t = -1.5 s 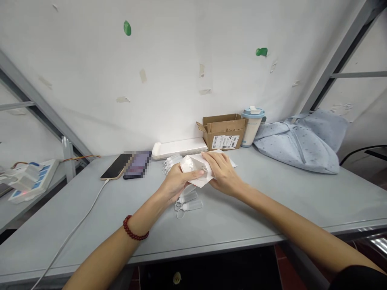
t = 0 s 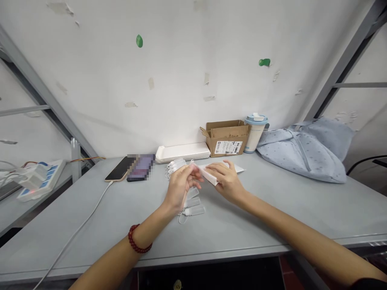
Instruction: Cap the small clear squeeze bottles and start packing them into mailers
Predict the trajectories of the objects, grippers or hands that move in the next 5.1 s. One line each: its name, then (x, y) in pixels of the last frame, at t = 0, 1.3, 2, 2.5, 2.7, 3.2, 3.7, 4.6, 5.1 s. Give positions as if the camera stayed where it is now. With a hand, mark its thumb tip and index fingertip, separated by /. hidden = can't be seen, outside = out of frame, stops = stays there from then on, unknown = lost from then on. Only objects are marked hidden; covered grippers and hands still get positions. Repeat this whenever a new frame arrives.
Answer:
white bubble mailer: (219, 170) (239, 172) (232, 168) (225, 164) (225, 164) (207, 172) stops
white bubble mailer: (183, 150) (183, 150) (183, 150) (183, 150) (183, 150) (184, 151) (184, 150) (192, 169) (200, 157)
left hand: (196, 166)/(201, 172) (206, 167)/(207, 165) (206, 166)/(203, 163) (208, 156)/(206, 156) (202, 167)/(202, 164) (186, 154)/(188, 155) (186, 153)/(186, 155) (207, 188)/(214, 180) (182, 156)/(178, 146)
right hand: (212, 175)/(205, 173) (215, 169)/(207, 166) (212, 170)/(206, 169) (220, 167)/(214, 167) (217, 169)/(214, 169) (216, 170)/(214, 170) (211, 177)/(211, 170) (217, 166)/(208, 156) (224, 163)/(215, 159)

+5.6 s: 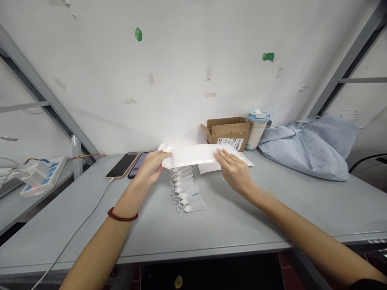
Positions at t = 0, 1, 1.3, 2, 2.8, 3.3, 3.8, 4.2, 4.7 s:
white bubble mailer: (200, 155) (222, 173) (220, 165) (227, 163) stops
small clear squeeze bottle: (190, 192) (190, 192) (190, 192) (191, 189) (184, 155) (194, 161) hidden hidden hidden
small clear squeeze bottle: (192, 199) (192, 199) (192, 199) (192, 199) (192, 199) (192, 199) (192, 199) (193, 201) (183, 158)
left hand: (172, 155)/(173, 153) (198, 168)/(193, 173) (189, 160)/(185, 170) (198, 192)/(197, 189) (179, 154)/(177, 153) (191, 163)/(193, 163) (191, 165)/(193, 167) (200, 210)/(197, 208) (187, 159)/(187, 159)
right hand: (225, 162)/(213, 156) (207, 186)/(203, 161) (215, 172)/(210, 155) (221, 165)/(216, 152) stops

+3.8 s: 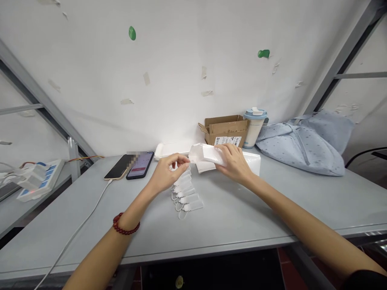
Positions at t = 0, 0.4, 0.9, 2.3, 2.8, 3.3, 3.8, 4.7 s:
white bubble mailer: (224, 159) (224, 160) (224, 160) (224, 157) (225, 156) (223, 160) (220, 162) (207, 175)
small clear squeeze bottle: (190, 198) (191, 200) (180, 157) hidden hidden hidden hidden hidden
small clear squeeze bottle: (193, 205) (193, 205) (193, 205) (193, 205) (205, 179) (189, 160) hidden hidden
left hand: (188, 164)/(191, 166) (199, 208)/(195, 206) (184, 157)/(185, 158) (194, 179)/(196, 178) (202, 181)/(203, 178) (188, 162)/(192, 155) (191, 163)/(190, 159) (195, 174)/(191, 178)
right hand: (218, 163)/(214, 149) (218, 165)/(213, 151) (217, 165)/(213, 151) (218, 162)/(214, 149) (218, 161)/(216, 147) (216, 166)/(212, 151) (213, 168)/(211, 153) (205, 181)/(197, 168)

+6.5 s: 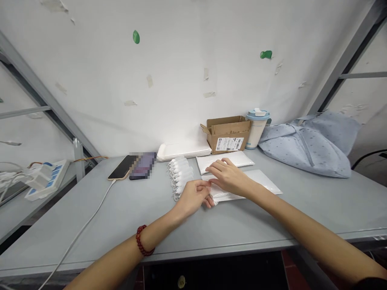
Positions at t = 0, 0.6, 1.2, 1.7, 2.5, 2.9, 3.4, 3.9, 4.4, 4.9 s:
white bubble mailer: (242, 185) (234, 179) (235, 177) stops
white bubble mailer: (184, 150) (184, 150) (184, 150) (184, 150) (186, 148) (179, 144) (190, 157) (203, 156) (224, 171) (220, 167)
left hand: (211, 189)/(213, 186) (214, 196)/(211, 184) (214, 194)/(209, 179) (183, 157)/(186, 157) (186, 151)/(188, 152) (181, 149)/(183, 151) (204, 181)/(209, 180) (172, 153)/(173, 151) (203, 175)/(204, 176) (191, 165)/(187, 176)
right hand: (210, 178)/(208, 173) (222, 197)/(226, 188) (223, 191)/(226, 184) (216, 184)/(224, 181) (213, 179)/(221, 180) (212, 171)/(215, 171) (218, 169)/(206, 158) (227, 164)/(210, 153) (212, 187)/(204, 159) (216, 173)/(208, 157)

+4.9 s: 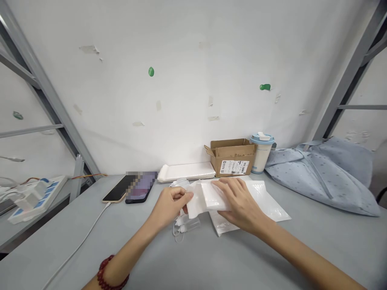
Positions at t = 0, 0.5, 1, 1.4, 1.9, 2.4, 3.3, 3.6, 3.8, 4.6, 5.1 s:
white bubble mailer: (227, 196) (238, 190) (238, 192) (236, 195) (234, 191) (235, 192) (234, 195) (230, 200) (230, 200) (235, 192) (238, 192)
small clear squeeze bottle: (187, 218) (187, 218) (187, 219) (187, 201) hidden hidden hidden hidden hidden hidden hidden
small clear squeeze bottle: hidden (186, 213) (186, 213) (186, 213) (186, 213) (186, 216) (189, 209) (196, 203) (198, 200) hidden hidden
small clear squeeze bottle: hidden hidden hidden hidden hidden hidden hidden hidden hidden (185, 203) (182, 187)
left hand: (194, 192)/(189, 204) (174, 228)/(173, 225) (175, 228)/(172, 233) (178, 202)/(173, 209) (180, 190)/(181, 194) (175, 210)/(169, 215) (186, 203)/(185, 206) (194, 203)/(197, 203) (193, 200)/(196, 200) (177, 202)/(172, 210) (173, 183)/(172, 187)
right hand: (221, 202)/(212, 183) (231, 193)/(220, 178) (230, 195)/(218, 182) (229, 200)/(216, 187) (228, 195)/(218, 181) (227, 195)/(218, 182) (225, 200)/(216, 187) (219, 206)/(210, 193) (221, 204)/(212, 190) (226, 196)/(217, 183) (228, 196)/(219, 182)

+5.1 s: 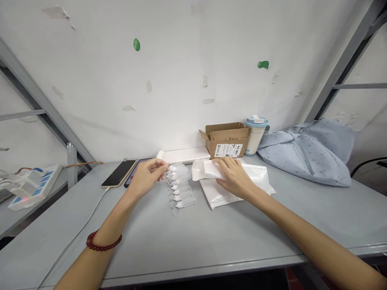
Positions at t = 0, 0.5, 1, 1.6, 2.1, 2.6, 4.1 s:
white bubble mailer: (230, 172) (226, 176) (222, 180) (220, 182) (213, 174) (219, 177) (221, 166)
small clear squeeze bottle: (177, 169) (191, 175) (193, 179) hidden hidden hidden hidden
left hand: (169, 166)/(168, 170) (187, 175)/(186, 179) (194, 183)/(197, 182) (192, 185)/(200, 184) (185, 175)/(186, 170) (189, 178)/(188, 177) (196, 177)/(194, 187)
right hand: (222, 176)/(213, 164) (219, 180)/(210, 168) (213, 184)/(205, 173) (212, 185)/(203, 174) (217, 178)/(205, 164) (215, 179)/(202, 166) (210, 178)/(206, 166)

